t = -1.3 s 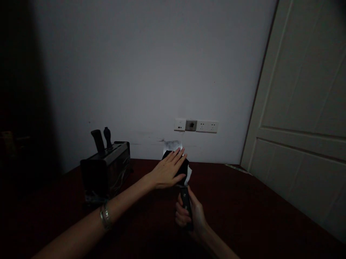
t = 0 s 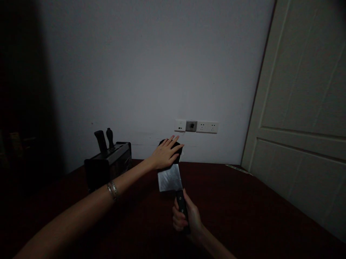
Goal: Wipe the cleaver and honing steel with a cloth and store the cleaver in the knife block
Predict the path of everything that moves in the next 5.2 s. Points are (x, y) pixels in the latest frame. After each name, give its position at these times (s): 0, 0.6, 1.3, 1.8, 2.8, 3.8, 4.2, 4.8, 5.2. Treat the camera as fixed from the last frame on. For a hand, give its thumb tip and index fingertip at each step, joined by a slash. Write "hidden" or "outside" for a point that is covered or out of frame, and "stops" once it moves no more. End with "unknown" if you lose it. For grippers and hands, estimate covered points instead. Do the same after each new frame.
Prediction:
steel cleaver with black handle: (171, 179) (168, 181) (166, 182) (169, 179) (179, 173) (181, 170) (180, 169) (180, 172) (174, 177)
black cloth with white underside: (170, 152) (167, 145) (155, 144) (163, 142) (168, 166) (169, 162) (177, 166) (174, 162) (170, 153)
left hand: (178, 155)/(185, 145) (170, 144)/(177, 135) (158, 145)/(164, 140) (164, 141)/(169, 128) (175, 174)/(180, 157) (176, 172)/(183, 155) (186, 180)/(192, 161) (185, 165)/(184, 149) (181, 155)/(179, 142)
right hand: (184, 188)/(180, 209) (183, 189)/(177, 210) (182, 191)/(176, 212) (184, 188)/(180, 209) (188, 182)/(187, 199) (191, 178)/(191, 197) (191, 179)/(190, 198) (190, 181)/(188, 199) (185, 186)/(184, 207)

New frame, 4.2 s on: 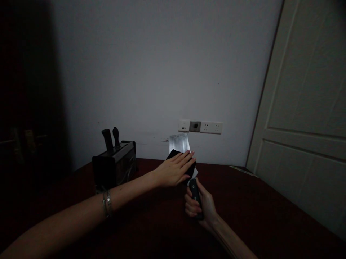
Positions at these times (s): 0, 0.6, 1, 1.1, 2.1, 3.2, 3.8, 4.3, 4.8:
steel cleaver with black handle: (184, 168) (184, 171) (178, 176) (177, 177) (186, 170) (180, 176) (178, 176) (187, 170) (182, 169)
black cloth with white underside: (181, 165) (178, 161) (174, 152) (172, 152) (186, 161) (176, 156) (171, 153) (176, 164) (180, 168)
left hand: (190, 179)/(196, 161) (189, 164)/(188, 148) (185, 155)/(183, 141) (183, 154)/(181, 141) (199, 167)/(199, 149) (186, 160)/(186, 146) (180, 157)/(181, 143) (185, 170)/(188, 154) (190, 178)/(192, 157)
right hand: (195, 178)/(194, 197) (194, 180)/(192, 198) (189, 185)/(188, 205) (188, 186)/(187, 206) (196, 182)/(192, 199) (191, 186)/(188, 204) (190, 186)/(187, 205) (196, 181)/(195, 196) (194, 181)/(191, 199)

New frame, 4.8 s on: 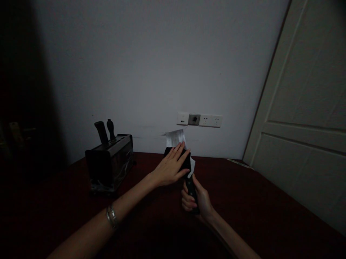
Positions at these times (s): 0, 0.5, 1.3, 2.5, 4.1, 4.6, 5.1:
steel cleaver with black handle: (181, 163) (182, 161) (179, 165) (182, 160) (174, 165) (172, 161) (164, 154)
black cloth with white underside: (179, 161) (179, 160) (172, 139) (175, 187) (158, 201) stops
left hand: (189, 172)/(191, 151) (188, 172)/(191, 148) (182, 142)/(178, 127) (178, 189)/(181, 185) (172, 179)/(175, 178) (171, 175)/(176, 186) (157, 166)/(164, 182)
right hand: (193, 175)/(190, 192) (194, 173)/(192, 190) (192, 175)/(189, 195) (194, 172)/(190, 190) (174, 182)/(171, 183) (175, 178)/(167, 186) (181, 182)/(177, 183)

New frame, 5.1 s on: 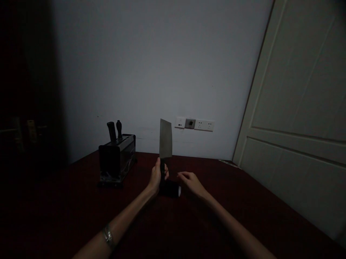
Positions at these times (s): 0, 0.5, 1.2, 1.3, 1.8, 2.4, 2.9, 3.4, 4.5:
steel cleaver with black handle: (165, 149) (163, 150) (168, 155) (170, 155) (175, 153) (175, 151) (178, 152) (180, 152) (167, 152)
black cloth with white underside: (171, 189) (169, 186) (183, 151) (176, 154) (170, 159) (173, 157) (173, 158) (173, 160) (181, 189)
left hand: (160, 158)/(165, 171) (156, 159)/(161, 171) (162, 163)/(165, 175) (163, 164)/(165, 176) (166, 166)/(169, 179) (164, 164)/(169, 178) (165, 164)/(171, 179) (167, 166)/(171, 181) (162, 159)/(169, 167)
right hand: (178, 173)/(175, 175) (168, 190)/(168, 184) (184, 152)/(183, 144) (176, 156)/(174, 148) (169, 163)/(169, 157) (170, 163)/(171, 155) (171, 164)/(172, 155) (171, 165)/(172, 156) (182, 187)/(184, 178)

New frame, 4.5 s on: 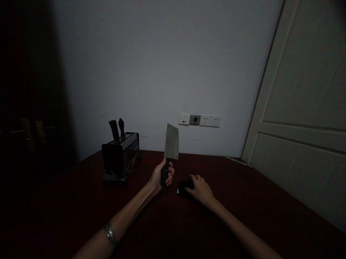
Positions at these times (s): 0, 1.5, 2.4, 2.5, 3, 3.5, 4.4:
steel cleaver with black handle: (171, 150) (177, 131) (136, 122) (132, 118) (112, 108) (112, 110) (116, 114)
black cloth with white underside: (187, 188) (190, 196) stops
left hand: (165, 158)/(172, 165) (167, 128)/(167, 140) (143, 114)/(146, 113) (138, 107)/(141, 108) (118, 83)/(121, 86) (117, 88)/(120, 90) (121, 95)/(122, 96)
right hand: (188, 186)/(189, 177) (178, 130)/(178, 125) (150, 99)/(145, 106) (151, 110)/(146, 115) (145, 174)/(148, 173) stops

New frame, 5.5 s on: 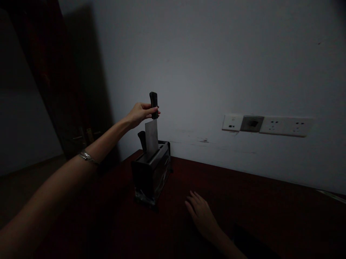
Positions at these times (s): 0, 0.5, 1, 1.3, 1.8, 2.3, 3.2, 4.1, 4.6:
steel cleaver with black handle: (152, 131) (152, 141) (152, 147) (152, 146) (153, 142) (154, 145) stops
left hand: (158, 109)/(159, 109) (156, 122)/(158, 120) (156, 133)/(156, 129) (154, 135)/(156, 132) (154, 142)/(151, 138) (155, 146)/(153, 143) (155, 147)/(152, 142) (156, 147)/(153, 136) (156, 146)/(157, 136)

